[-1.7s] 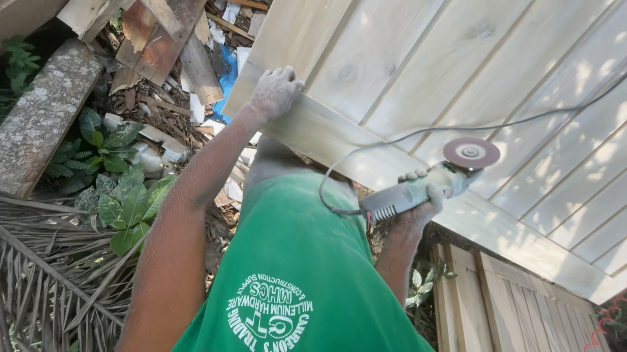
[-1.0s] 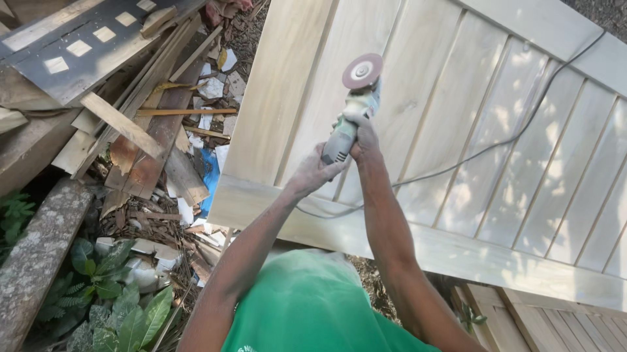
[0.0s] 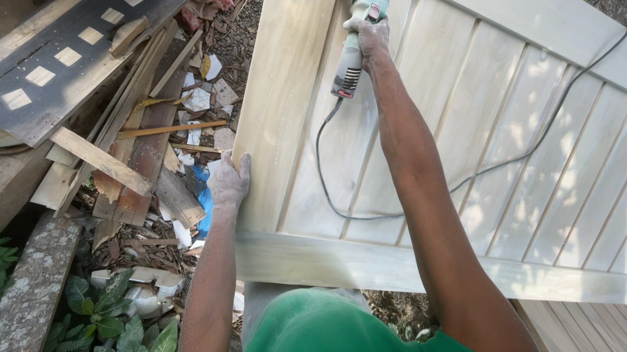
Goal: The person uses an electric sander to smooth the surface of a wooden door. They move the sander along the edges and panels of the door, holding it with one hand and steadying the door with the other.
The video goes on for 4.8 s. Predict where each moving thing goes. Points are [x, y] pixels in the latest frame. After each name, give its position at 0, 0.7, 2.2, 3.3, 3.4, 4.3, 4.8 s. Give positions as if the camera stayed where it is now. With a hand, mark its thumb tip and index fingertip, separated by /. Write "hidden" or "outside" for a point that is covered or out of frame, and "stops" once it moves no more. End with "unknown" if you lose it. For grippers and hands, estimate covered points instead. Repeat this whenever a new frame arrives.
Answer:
corded electric disc sander: [358, 34] [355, 31] [351, 49] [331, 120] [328, 135] [309, 203] [301, 233]
left hand: [246, 156]/[232, 153] [247, 154]/[233, 153] [245, 154]/[232, 152] [244, 157]/[231, 156] [244, 157]/[231, 157] [274, 285]/[279, 279] [268, 323]/[273, 317]
right hand: [347, 24]/[365, 11] [344, 21]/[363, 8] [341, 36]/[360, 21] [318, 124]/[334, 107] [314, 137]/[331, 120] [297, 207]/[313, 188] [288, 240]/[305, 219]

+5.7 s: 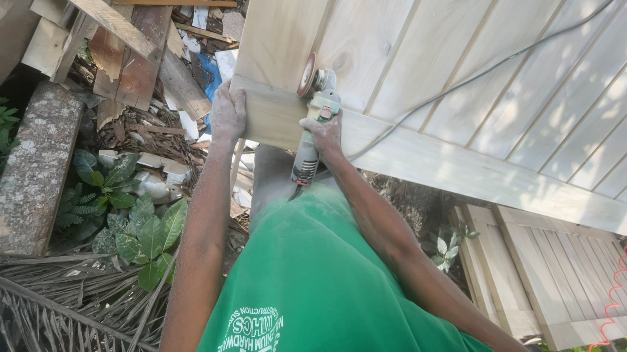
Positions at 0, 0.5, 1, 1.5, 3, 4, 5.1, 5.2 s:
corded electric disc sander: [317, 117] [316, 118] [343, 47] outside [506, 136] [222, 139] outside outside
left hand: [242, 90]/[229, 80] [241, 88]/[229, 78] [269, 78]/[246, 47] [322, 33]/outside [290, 108]/[234, 79] [266, 133]/[259, 127] [270, 51]/[234, 27] [279, 22]/outside
right hand: [303, 122]/[323, 106] [302, 123]/[324, 104] [328, 50]/[350, 31] outside [527, 142]/[499, 108] [238, 138]/[178, 115] outside outside

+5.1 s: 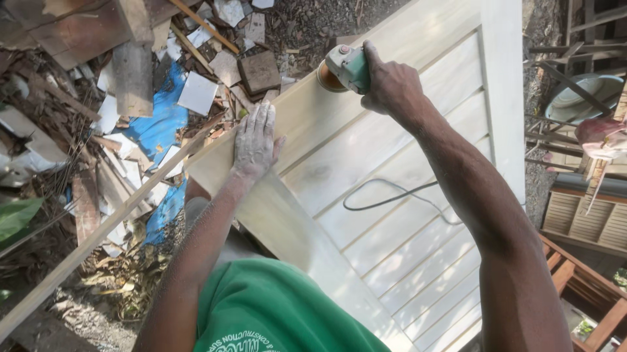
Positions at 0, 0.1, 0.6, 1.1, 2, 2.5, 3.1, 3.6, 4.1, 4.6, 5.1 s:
corded electric disc sander: [364, 76] [387, 58] outside hidden hidden outside outside outside outside [470, 342] [374, 253]
left hand: [284, 139]/[270, 107] [304, 125]/[294, 90] [336, 97]/[328, 63] [339, 93]/[327, 57] [269, 169]/[237, 141] [266, 226]/[237, 201] [274, 232]/[258, 202] [319, 249]/[310, 222] [373, 318]/[379, 311] [404, 336]/[409, 319] [382, 290]/[376, 283]
right hand: [373, 98]/[371, 39] [396, 79]/[398, 20] [465, 13]/outside unknown

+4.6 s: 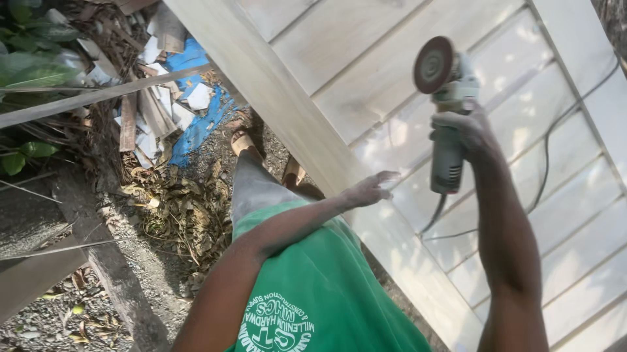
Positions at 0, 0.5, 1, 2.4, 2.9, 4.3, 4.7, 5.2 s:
corded electric disc sander: [450, 115] [296, 14] outside outside outside [285, 15] [282, 18] [294, 30]
left hand: [392, 198]/[400, 179] [359, 142]/[357, 144] [331, 106]/[327, 116] [329, 106]/[329, 111] [332, 112]/[332, 115] [352, 143]/[350, 144] [351, 143]/[350, 145] [357, 151]/[355, 153]
right hand: [438, 119]/[438, 102] [288, 24]/[286, 8] outside [251, 2]/outside [253, 4]/outside [273, 21]/outside [272, 25]/outside [285, 38]/[289, 12]

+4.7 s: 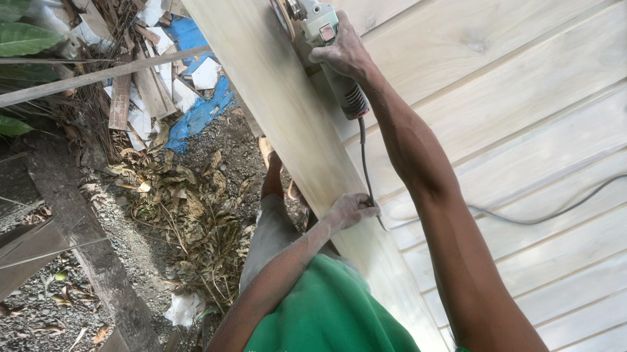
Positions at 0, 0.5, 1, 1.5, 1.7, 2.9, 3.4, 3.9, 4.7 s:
corded electric disc sander: [329, 49] [342, 68] [353, 102] [369, 136] [373, 145] [398, 214] [430, 280] [450, 340] [424, 238]
left hand: [378, 213]/[375, 210] [383, 229]/[379, 223] [393, 254]/[388, 247] [400, 280]/[396, 272] [402, 287]/[398, 279] [344, 231]/[340, 224] [343, 188]/[358, 177] [387, 284]/[401, 269] [446, 323]/[447, 321]
right hand: [315, 59]/[328, 19] [329, 79]/[341, 41] [344, 113]/[356, 75] [358, 147]/[372, 112] [364, 156]/[376, 121] [392, 221]/[403, 189] [421, 286]/[431, 258] [440, 343]/[450, 321] [413, 246]/[411, 232]

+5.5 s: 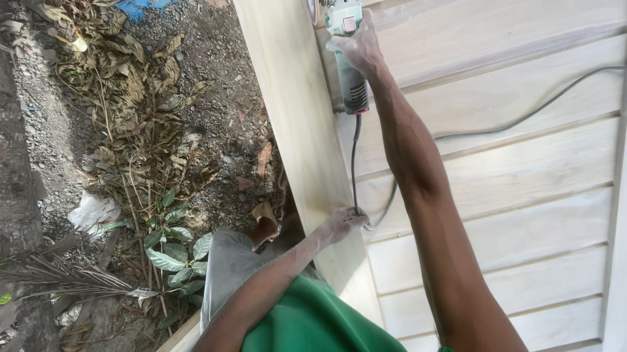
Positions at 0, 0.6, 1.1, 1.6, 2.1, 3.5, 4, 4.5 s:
corded electric disc sander: [348, 41] [356, 79] [366, 124] [373, 167] [378, 198] [402, 308] outside outside
left hand: [366, 220]/[368, 222] [375, 265]/[373, 263] [374, 302]/[370, 296] [365, 316]/[379, 308] [319, 241]/[321, 237] [340, 249]/[361, 235] [329, 283]/[355, 261] [360, 308]/[375, 289]
right hand: [332, 41]/[345, 16] [340, 81]/[354, 55] [353, 130]/[367, 101] [361, 172]/[378, 142] [368, 202]/[384, 175] [393, 311]/[408, 281] outside outside

